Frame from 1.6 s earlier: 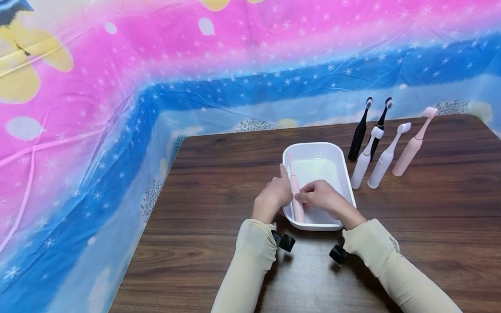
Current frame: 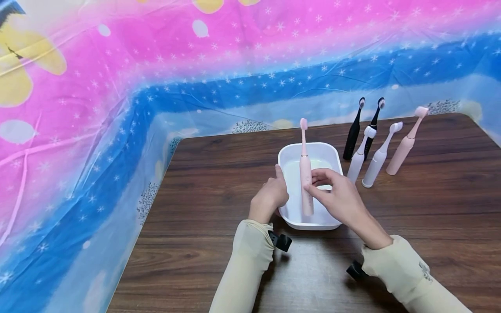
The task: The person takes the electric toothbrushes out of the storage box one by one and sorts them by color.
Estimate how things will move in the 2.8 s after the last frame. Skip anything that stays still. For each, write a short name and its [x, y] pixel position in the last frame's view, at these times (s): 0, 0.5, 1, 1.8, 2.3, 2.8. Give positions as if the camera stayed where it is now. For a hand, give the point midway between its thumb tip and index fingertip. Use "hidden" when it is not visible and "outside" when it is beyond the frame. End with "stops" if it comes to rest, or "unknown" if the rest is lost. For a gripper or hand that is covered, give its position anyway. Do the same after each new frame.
pink electric toothbrush: [306, 172] [340, 163] [409, 151] [431, 146] [424, 145] [422, 145]
right hand: [300, 178] [333, 175] [390, 166] [414, 153] [408, 152] [408, 151]

